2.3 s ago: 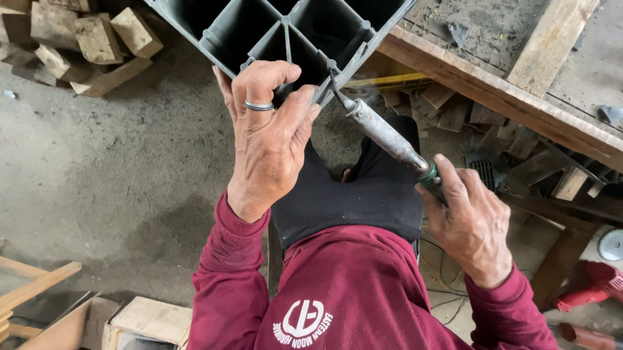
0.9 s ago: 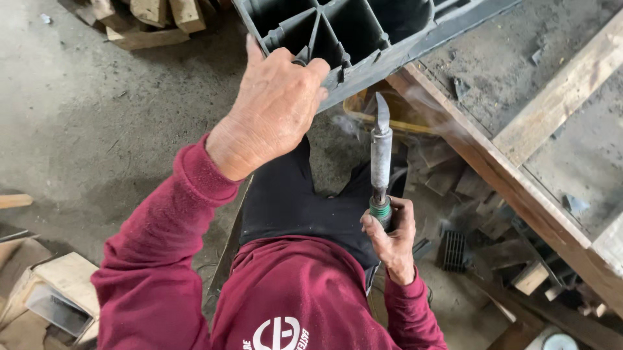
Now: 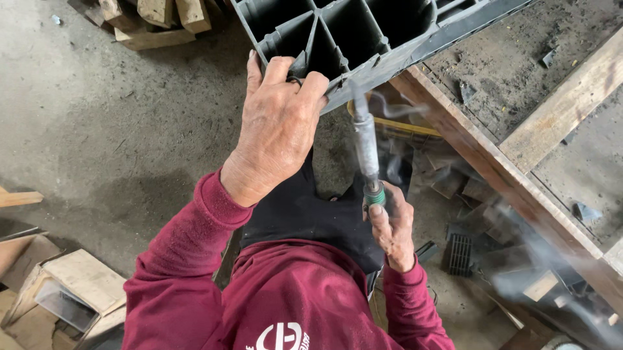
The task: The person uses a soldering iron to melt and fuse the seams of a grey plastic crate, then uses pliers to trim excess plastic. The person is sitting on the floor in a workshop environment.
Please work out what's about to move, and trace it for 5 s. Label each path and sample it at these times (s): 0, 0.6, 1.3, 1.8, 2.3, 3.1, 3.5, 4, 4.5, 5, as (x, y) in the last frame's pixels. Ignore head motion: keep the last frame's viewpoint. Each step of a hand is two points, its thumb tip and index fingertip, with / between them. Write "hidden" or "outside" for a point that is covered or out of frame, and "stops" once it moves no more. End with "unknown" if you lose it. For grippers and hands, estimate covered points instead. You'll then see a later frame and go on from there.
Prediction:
soldering iron with green handle: (367, 156) (366, 153) (353, 149) (355, 151) (352, 147) (359, 157) (352, 154) (356, 143) stops
left hand: (327, 98)/(321, 92) (325, 92)/(318, 94) (338, 94)/(333, 87) (338, 94)/(330, 93) (338, 95)/(336, 84) (342, 98)/(336, 92) (346, 98)/(338, 93) stops
right hand: (373, 206)/(373, 183) (372, 200)/(372, 181) (355, 195)/(354, 175) (358, 194)/(361, 173) (357, 191)/(360, 169) (363, 194)/(360, 180) (356, 189)/(360, 176) (361, 176)/(370, 157) stops

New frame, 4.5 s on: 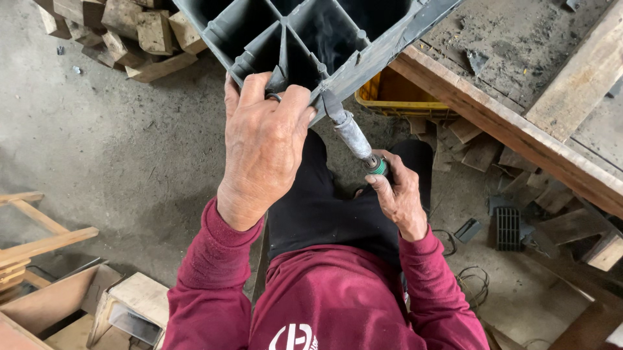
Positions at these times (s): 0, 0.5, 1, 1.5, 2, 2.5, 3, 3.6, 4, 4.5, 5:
soldering iron with green handle: (355, 142) (355, 141) (363, 147) (358, 143) (356, 143) (356, 143) (362, 150) (362, 157) stops
left hand: (315, 109)/(308, 101) (316, 109)/(307, 104) (312, 106)/(303, 104) (317, 107)/(309, 97) (317, 108)/(307, 103) (316, 109)/(305, 106) (299, 107)/(292, 113) (298, 113)/(299, 112) (318, 114)/(312, 94) (321, 119)/(316, 98) (327, 117)/(321, 113)
right hand: (366, 175)/(374, 153) (366, 174)/(373, 153) (373, 181)/(378, 169) (369, 179)/(376, 163) (366, 176)/(372, 157) (367, 177)/(373, 159) (367, 180)/(376, 167) (363, 180)/(374, 170) (369, 182)/(377, 174) (368, 185)/(375, 178) (368, 180)/(374, 173)

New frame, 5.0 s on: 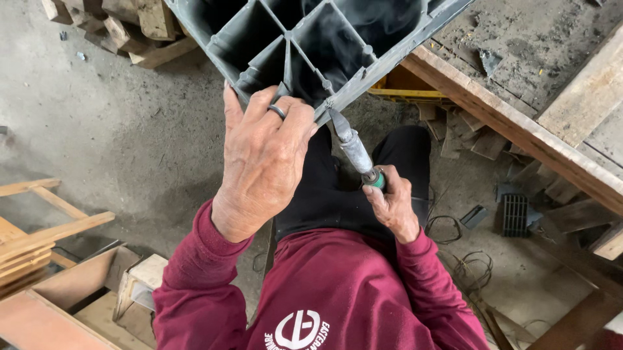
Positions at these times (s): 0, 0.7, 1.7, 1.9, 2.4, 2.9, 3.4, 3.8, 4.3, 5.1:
right hand: (365, 181)/(372, 173) (358, 180)/(367, 164) (356, 179)/(366, 164) (360, 181)/(368, 171) (360, 184)/(369, 177) (358, 185)/(363, 180) (349, 187)/(357, 178) (348, 186)/(357, 178) (346, 183)/(355, 174) (357, 185)/(366, 183)

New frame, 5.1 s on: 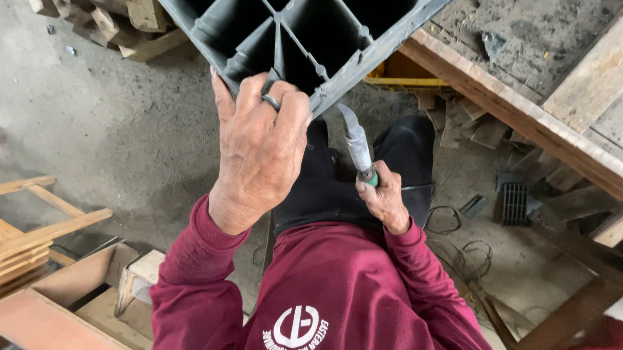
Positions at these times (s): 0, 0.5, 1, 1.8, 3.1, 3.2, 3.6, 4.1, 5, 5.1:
soldering iron with green handle: (359, 152) (348, 150) (344, 146) (343, 144) (368, 146) (371, 147) (365, 138) (368, 137) (365, 133) (363, 133)
left hand: (307, 109)/(300, 112) (308, 113)/(300, 112) (311, 114)/(303, 116) (311, 113)/(301, 117) (293, 119)/(280, 112) (290, 114)/(278, 108) (280, 111)/(275, 116) (279, 106)/(276, 126) stops
right hand: (355, 179)/(364, 176) (349, 179)/(359, 170) (345, 176)/(356, 164) (344, 176)/(355, 163) (380, 181)/(387, 164) (384, 176)/(391, 159) (382, 167)/(390, 150) (385, 160)/(398, 142) (381, 158)/(394, 141) (379, 158)/(393, 140)

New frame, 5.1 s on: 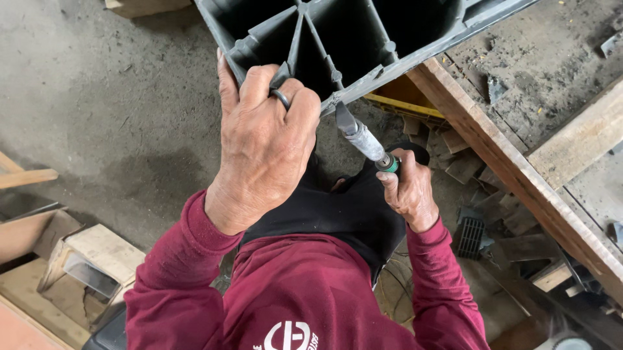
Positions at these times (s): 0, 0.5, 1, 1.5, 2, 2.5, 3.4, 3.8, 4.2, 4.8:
soldering iron with green handle: (366, 143) (364, 139) (370, 153) (363, 147) (361, 144) (360, 142) (367, 154) (357, 154) (353, 150) (355, 146)
left hand: (309, 102)/(302, 118) (308, 100)/(301, 113) (316, 104)/(304, 96) (322, 106)/(310, 98) (330, 107)/(322, 109) (328, 101)/(322, 114) (340, 112)/(332, 105) (341, 111)/(333, 106) (343, 111)/(333, 113) (348, 118)/(347, 94)
right hand: (379, 171)/(392, 156) (378, 171)/(392, 156) (379, 181)/(385, 174) (375, 176)/(380, 169) (364, 176)/(371, 164) (365, 172)/(370, 163) (366, 184)/(364, 180) (361, 185)/(358, 182) (358, 182)/(353, 176) (360, 182)/(356, 176)

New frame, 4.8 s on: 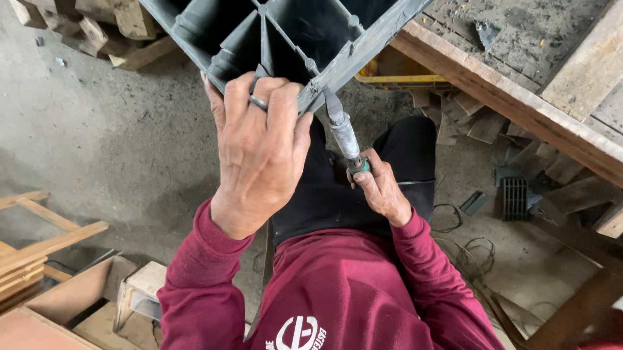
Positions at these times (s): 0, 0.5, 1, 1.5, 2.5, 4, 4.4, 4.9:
soldering iron with green handle: (346, 139) (359, 130) (354, 135) (353, 136) (360, 145) (354, 143) stops
left hand: (309, 116)/(296, 95) (292, 103)/(287, 89) (307, 92)/(295, 92) (305, 99)/(295, 97) (297, 99)/(288, 95) (299, 94)/(289, 104) (297, 93)/(289, 105) (290, 96)/(292, 98)

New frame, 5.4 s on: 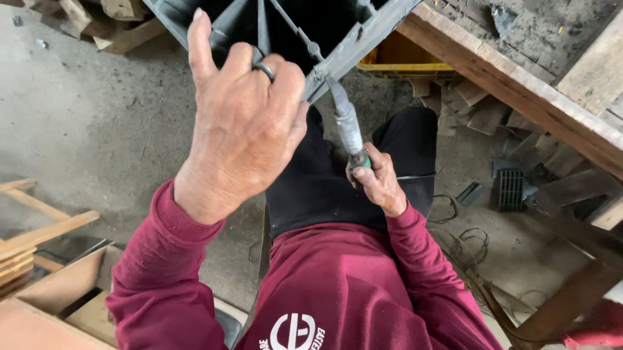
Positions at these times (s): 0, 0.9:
left hand: (290, 94)/(282, 88) (302, 99)/(297, 81)

